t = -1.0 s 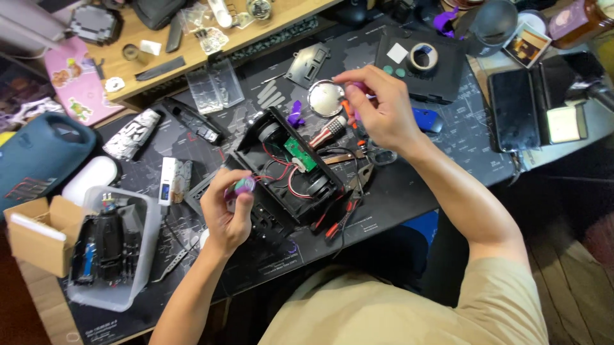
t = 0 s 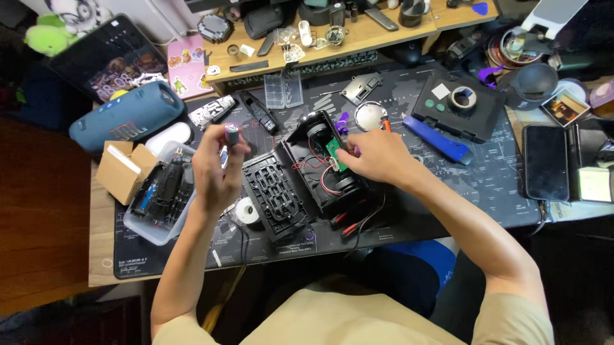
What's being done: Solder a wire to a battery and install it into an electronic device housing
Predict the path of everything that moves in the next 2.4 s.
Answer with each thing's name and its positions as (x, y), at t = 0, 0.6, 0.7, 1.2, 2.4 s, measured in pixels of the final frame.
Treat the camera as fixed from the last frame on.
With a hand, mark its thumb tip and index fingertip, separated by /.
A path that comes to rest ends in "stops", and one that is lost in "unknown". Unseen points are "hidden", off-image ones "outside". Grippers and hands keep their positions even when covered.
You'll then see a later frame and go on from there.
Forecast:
purple and teal cylindrical battery: (232, 135) (238, 191) (244, 195) (253, 210) (347, 141)
black plastic housing cover panel: (274, 195) (274, 195) (274, 195) (291, 197) (301, 155)
left hand: (239, 143)/(239, 135) (257, 203)/(238, 195) (260, 207)/(242, 200) (284, 235)/(260, 190) (341, 167)/(340, 144)
right hand: (338, 152)/(357, 157) (330, 153)/(347, 155) (328, 154)/(346, 155) (326, 155)/(343, 155) (336, 149)/(333, 157)

